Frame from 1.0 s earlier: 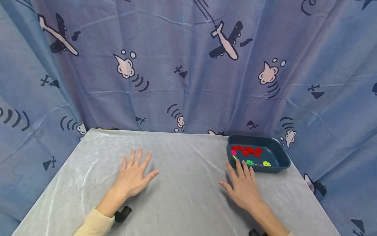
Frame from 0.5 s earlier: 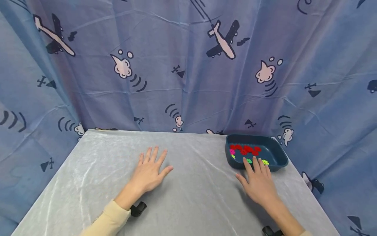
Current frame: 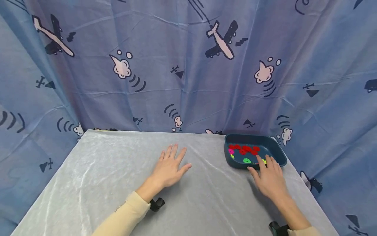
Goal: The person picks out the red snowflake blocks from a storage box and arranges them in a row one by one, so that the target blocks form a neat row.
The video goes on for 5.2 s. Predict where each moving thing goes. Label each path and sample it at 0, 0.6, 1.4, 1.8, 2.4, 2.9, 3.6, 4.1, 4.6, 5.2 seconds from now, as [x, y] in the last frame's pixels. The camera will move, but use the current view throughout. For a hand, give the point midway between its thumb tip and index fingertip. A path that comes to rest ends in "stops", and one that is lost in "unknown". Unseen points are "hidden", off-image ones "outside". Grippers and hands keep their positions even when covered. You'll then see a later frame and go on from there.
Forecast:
dark teal storage box: [255, 152] [255, 152] [255, 152] [255, 153] [253, 153] [246, 151] [230, 152] [212, 154] [192, 161] [179, 166]
left hand: [195, 155] [215, 149] [231, 147] [237, 148] [236, 150] [229, 146] [211, 147] [191, 152] [172, 161] [159, 167]
right hand: [259, 161] [275, 157] [284, 157] [284, 158] [282, 159] [275, 158] [259, 158] [242, 158] [225, 162] [212, 169]

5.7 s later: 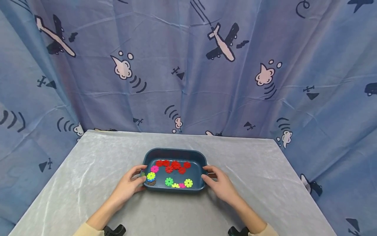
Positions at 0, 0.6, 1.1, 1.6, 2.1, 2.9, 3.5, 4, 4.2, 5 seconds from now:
red snowflake block: [177, 165] [177, 165] [177, 165] [177, 165] [177, 165] [176, 165] [175, 168] [178, 168] [181, 167] [203, 156]
right hand: [209, 171] [214, 166] [204, 159] [193, 153] [184, 158] [181, 167] [183, 167] [186, 167] [188, 166] [212, 154]

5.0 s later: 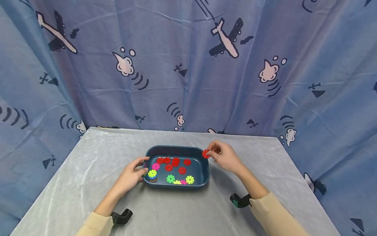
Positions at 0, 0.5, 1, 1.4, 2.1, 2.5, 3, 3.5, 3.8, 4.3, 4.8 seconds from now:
red snowflake block: [206, 154] [213, 158] stops
right hand: [214, 152] [221, 155] [222, 157] [222, 157] [222, 153] [215, 148] [198, 153] [188, 165] [186, 168] stops

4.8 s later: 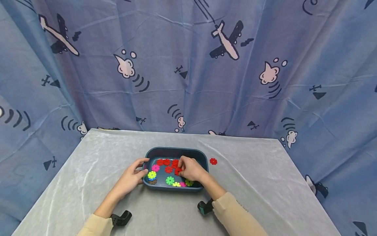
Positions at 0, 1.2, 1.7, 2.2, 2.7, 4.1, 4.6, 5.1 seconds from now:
red snowflake block: [178, 172] [188, 164] [204, 160] [214, 158] [222, 160] stops
right hand: [185, 171] [196, 163] [212, 159] [222, 157] [229, 159] [225, 153] [213, 149] [199, 153]

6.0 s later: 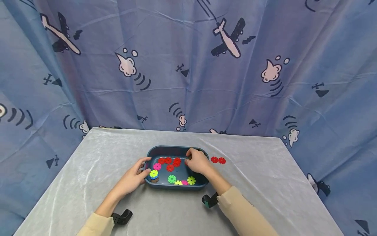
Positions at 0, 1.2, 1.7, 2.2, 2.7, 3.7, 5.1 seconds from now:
red snowflake block: [187, 162] [183, 165] [181, 167] [180, 168] [180, 168] [180, 165] [216, 153]
right hand: [192, 159] [189, 166] [187, 166] [186, 168] [187, 167] [188, 163] [224, 152]

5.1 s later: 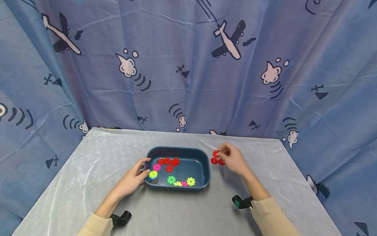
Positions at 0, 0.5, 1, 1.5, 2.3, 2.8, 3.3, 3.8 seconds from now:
red snowflake block: [216, 154] [228, 161] stops
right hand: [224, 153] [235, 159] [237, 159] [237, 158] [220, 148] [200, 153] [185, 157] [178, 164]

